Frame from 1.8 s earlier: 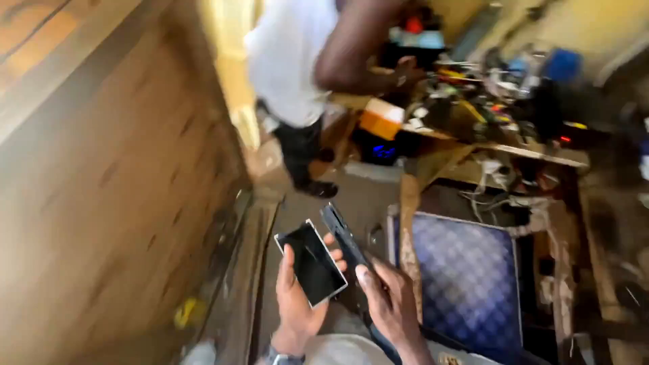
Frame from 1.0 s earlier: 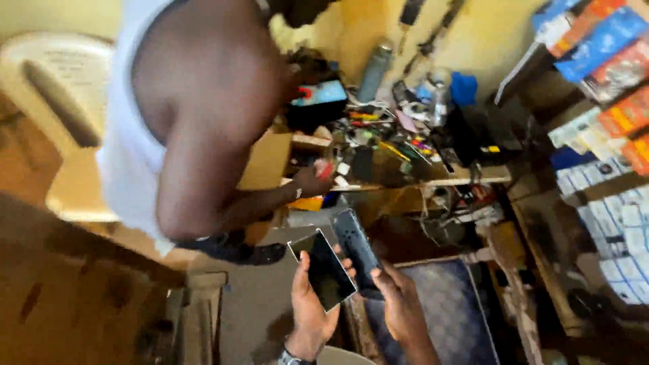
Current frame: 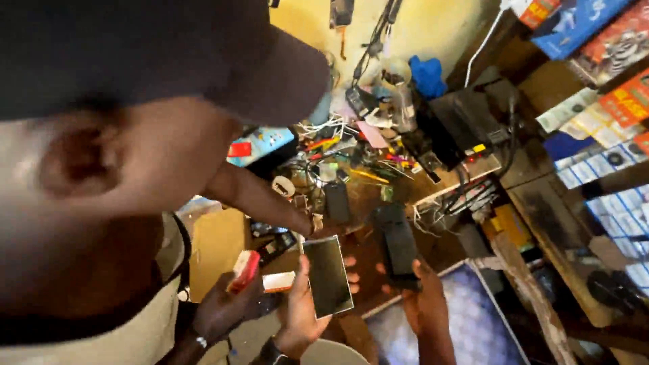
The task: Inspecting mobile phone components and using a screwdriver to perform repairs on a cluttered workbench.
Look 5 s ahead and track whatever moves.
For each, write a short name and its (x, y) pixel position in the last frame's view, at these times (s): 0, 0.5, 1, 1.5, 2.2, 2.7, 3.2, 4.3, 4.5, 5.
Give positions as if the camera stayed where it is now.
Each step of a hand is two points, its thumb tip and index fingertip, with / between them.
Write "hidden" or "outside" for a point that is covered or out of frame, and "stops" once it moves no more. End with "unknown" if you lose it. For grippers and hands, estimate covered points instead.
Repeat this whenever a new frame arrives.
phone LCD panel with silver back: (328, 276) (306, 255) (294, 237) (307, 201) (387, 148) (367, 186) (391, 245) (425, 260) (428, 263) (448, 269)
black phone body with battery recess: (398, 245) (423, 225) (402, 195) (407, 158) (461, 142) (416, 172) (410, 173) (410, 179) stops
left hand: (301, 259)/(341, 252) (278, 239)/(321, 231) (264, 219)/(314, 214) (276, 188)/(313, 175) (363, 138)/(391, 132) (346, 181)/(368, 172) (372, 245)/(394, 231) (405, 260)/(422, 240) (405, 262)/(436, 247) (426, 270)/(450, 262)
right hand: (415, 260)/(398, 250) (440, 240)/(423, 230) (422, 210)/(407, 204) (426, 169)/(412, 169) (476, 153)/(458, 158) (428, 179)/(419, 181) (425, 174)/(409, 175) (433, 234)/(421, 230) (443, 239)/(433, 242) (460, 284)/(443, 232)

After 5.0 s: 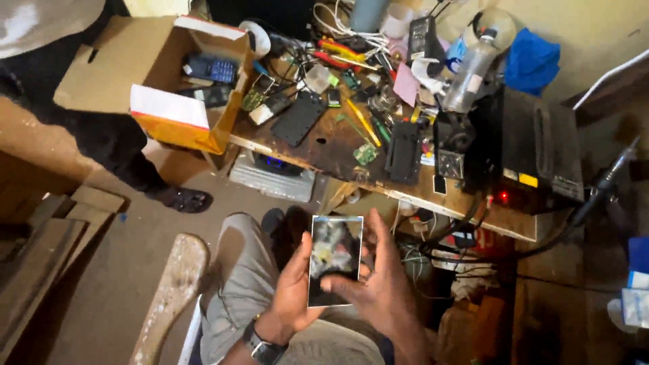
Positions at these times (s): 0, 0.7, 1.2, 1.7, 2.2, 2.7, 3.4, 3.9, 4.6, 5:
phone LCD panel with silver back: (336, 261) (329, 264) (329, 260) (328, 261) (326, 262) (322, 263) (306, 270) (295, 287) (291, 318) (286, 306)
left hand: (306, 237)/(347, 254) (298, 238)/(354, 241) (295, 235)/(358, 244) (294, 239)/(343, 230) (293, 240)/(343, 234) (285, 239)/(351, 244) (291, 285)/(321, 257) (220, 333)/(301, 286) outside/(209, 178) outside/(236, 182)
right hand: (324, 281)/(375, 211) (326, 268)/(383, 209) (395, 269)/(400, 242) (368, 300)/(354, 260) (378, 295)/(369, 254) (428, 279)/(415, 256) (357, 255)/(359, 211) (319, 279)/(324, 245) (380, 304)/(377, 293) (377, 312)/(376, 295)

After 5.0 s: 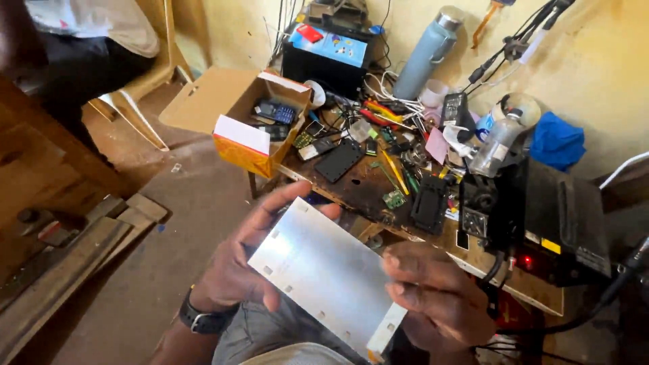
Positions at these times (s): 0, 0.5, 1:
left hand: (270, 306)/(305, 187) (272, 305)/(304, 189) (277, 312)/(318, 200)
right hand: (397, 297)/(398, 284) (397, 291)/(392, 285) (385, 300)/(385, 294)

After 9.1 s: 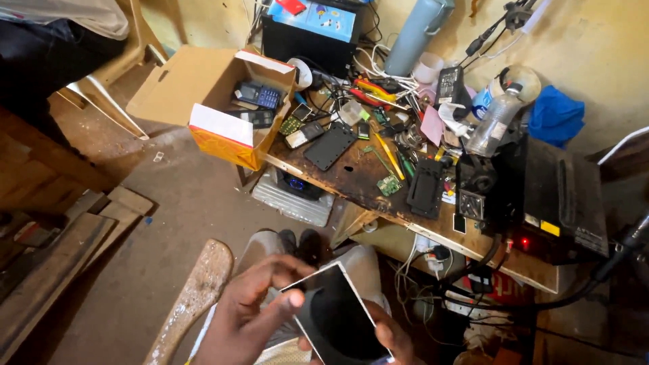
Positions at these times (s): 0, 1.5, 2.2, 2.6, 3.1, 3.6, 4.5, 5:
phone LCD panel with silver back: (337, 317) (403, 249) (407, 226) (378, 206) (364, 213) (384, 231) (371, 227) (368, 218)
flat black phone front housing: (330, 146) (329, 146) (333, 144) (353, 179) (336, 211) (306, 223) (322, 228) (330, 226)
left hand: (303, 292)/(300, 302) (332, 175)/(312, 160) (335, 165)/(315, 150) (351, 208)/(329, 184) (318, 199)/(332, 196) (294, 206)/(328, 204) (304, 221)/(327, 192) (329, 245)/(322, 178)

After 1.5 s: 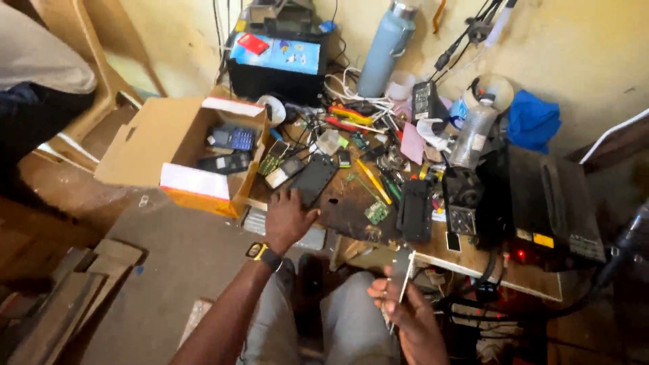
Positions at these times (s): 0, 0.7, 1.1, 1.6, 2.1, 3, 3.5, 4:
phone LCD panel with silver back: (400, 288) (401, 260) (368, 243) (353, 260) (374, 285) (359, 288) (353, 284) (354, 287)
flat black phone front housing: (312, 180) (316, 178) (339, 217) (324, 259) (294, 279) (310, 290) (316, 292) (317, 299)
left hand: (319, 211)/(297, 198) (320, 200)/(299, 187) (341, 248)/(315, 225) (304, 252)/(319, 243) (279, 268)/(315, 254) (286, 298)/(310, 252) (312, 333)/(302, 240) (313, 342)/(302, 243)
right hand: (389, 302)/(387, 270) (392, 270)/(388, 250) (358, 258)/(360, 228) (359, 306)/(347, 257) (397, 311)/(342, 274) (355, 338)/(346, 277) (341, 333)/(332, 271) (341, 343)/(331, 277)

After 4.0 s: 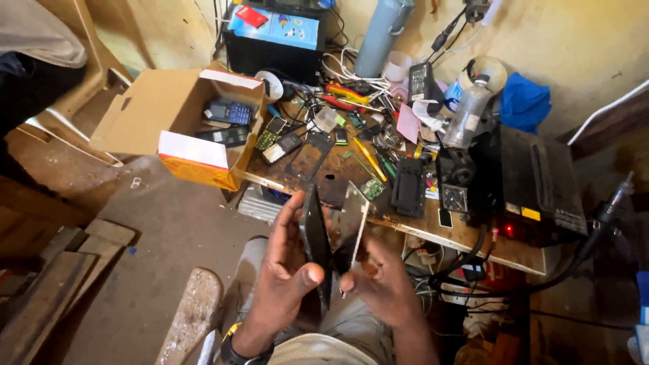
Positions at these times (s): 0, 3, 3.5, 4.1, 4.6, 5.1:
phone LCD panel with silver back: (351, 233) (382, 305) (333, 309) (321, 298) (321, 296) (315, 292)
flat black phone front housing: (315, 246) (341, 314) (317, 308) (311, 294) stops
left hand: (313, 272)/(301, 194) outside/(344, 270) (314, 342)/(325, 250) (298, 342)/(338, 252) (301, 335)/(338, 251) (281, 302)/(318, 259)
right hand: (339, 279)/(328, 228) (361, 351)/(361, 272) (327, 340)/(341, 269) (328, 331)/(339, 276) (326, 326)/(337, 272) (326, 310)/(338, 265)

